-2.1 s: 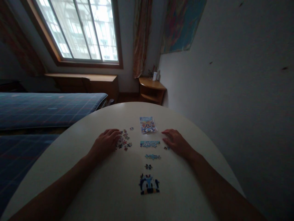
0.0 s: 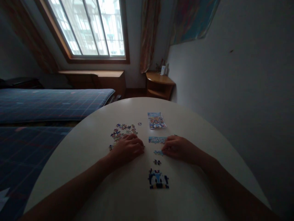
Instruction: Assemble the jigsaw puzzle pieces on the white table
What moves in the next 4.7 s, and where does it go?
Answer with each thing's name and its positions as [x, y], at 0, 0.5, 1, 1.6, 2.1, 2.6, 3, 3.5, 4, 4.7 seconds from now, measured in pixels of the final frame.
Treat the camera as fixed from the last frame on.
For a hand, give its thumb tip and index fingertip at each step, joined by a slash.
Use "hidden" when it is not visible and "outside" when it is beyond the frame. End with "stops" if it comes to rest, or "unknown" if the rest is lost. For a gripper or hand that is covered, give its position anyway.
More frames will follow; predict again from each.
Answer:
dark jigsaw piece: [142, 144] [145, 147] [148, 148] [149, 149] [149, 150] [149, 153] stops
left hand: [143, 151]/[144, 150] [144, 150]/[146, 148] [144, 149]/[145, 149] [146, 150]/[146, 150] [147, 153]/[147, 155] [136, 140]/[136, 142] [122, 130]/[123, 131] [118, 131]/[119, 132] [114, 132]/[116, 132] [118, 137]/[117, 137]
right hand: [164, 152]/[164, 153] [164, 149]/[162, 149] [158, 147]/[154, 142] [156, 145]/[152, 142] [157, 144]/[152, 141] stops

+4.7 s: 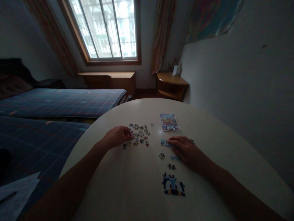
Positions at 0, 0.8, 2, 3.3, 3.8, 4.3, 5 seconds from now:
multicolored jigsaw piece: [130, 135] [137, 135] [164, 150] [171, 170] [172, 172] stops
left hand: [132, 137]/[130, 137] [139, 135]/[138, 137] [161, 151]/[160, 149] [164, 178]/[169, 155] [166, 179]/[169, 156] stops
right hand: [173, 147]/[167, 143] [173, 147]/[167, 143] [164, 155]/[163, 147] [175, 174]/[170, 177] [175, 173]/[172, 175] [176, 175]/[173, 173] [176, 164]/[173, 167]

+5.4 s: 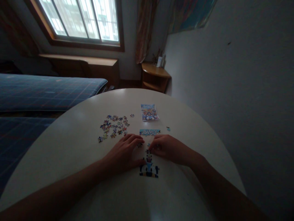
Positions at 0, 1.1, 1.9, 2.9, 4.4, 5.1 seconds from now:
dark blue and white assembled puzzle section: [149, 169] [149, 169] [154, 169] [155, 165] [151, 166] [151, 166]
left hand: [143, 162]/[145, 144] [151, 186]/[153, 176] [150, 186]/[154, 175] [153, 183]/[156, 167] [119, 133]/[122, 132] [118, 131]/[120, 130]
right hand: [153, 151]/[149, 153] [153, 152]/[151, 152] [154, 152]/[151, 153] [156, 143]/[154, 142] [162, 129]/[159, 126] [162, 129]/[159, 126]

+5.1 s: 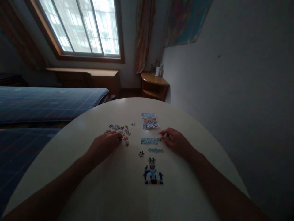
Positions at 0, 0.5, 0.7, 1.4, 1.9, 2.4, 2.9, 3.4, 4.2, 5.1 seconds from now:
left hand: [119, 140]/[121, 139] [112, 135]/[112, 137] [107, 134]/[107, 135] [103, 134]/[104, 135] [103, 132]/[103, 133] [104, 134]/[104, 136] [104, 133]/[103, 134] [111, 130]/[112, 131] [112, 130]/[113, 130] [114, 130]/[117, 131]
right hand: [163, 137]/[160, 135] [163, 137]/[160, 134] [164, 135]/[162, 132] [167, 130]/[166, 127] stops

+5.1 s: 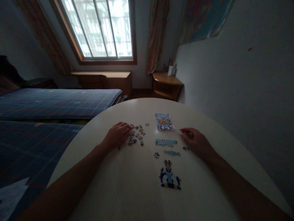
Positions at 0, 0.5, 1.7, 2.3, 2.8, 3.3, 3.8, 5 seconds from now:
pale colorful jigsaw piece: hidden [134, 132] [142, 136] [160, 158] [182, 154] [181, 149] [178, 147] [177, 149]
left hand: [130, 130]/[132, 131] [134, 135]/[136, 134] [141, 138]/[142, 134] [160, 155]/[155, 145] [166, 189]/[175, 166] [165, 185]/[173, 162] [162, 176]/[170, 156] [161, 179]/[171, 157]
right hand: [182, 135]/[180, 131] [182, 135]/[180, 131] [182, 135]/[179, 130] [161, 164]/[156, 157] [184, 160]/[184, 154] [182, 154]/[183, 150] [178, 149]/[178, 145] [180, 151]/[177, 149]

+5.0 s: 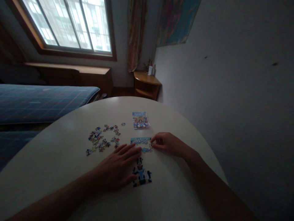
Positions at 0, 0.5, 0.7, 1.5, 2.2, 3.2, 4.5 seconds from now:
left hand: [134, 177]/[144, 153] [135, 182]/[146, 156] [137, 184]/[146, 158] [153, 192]/[156, 162] [152, 189]/[155, 162] [152, 194]/[156, 163] [151, 187]/[153, 162]

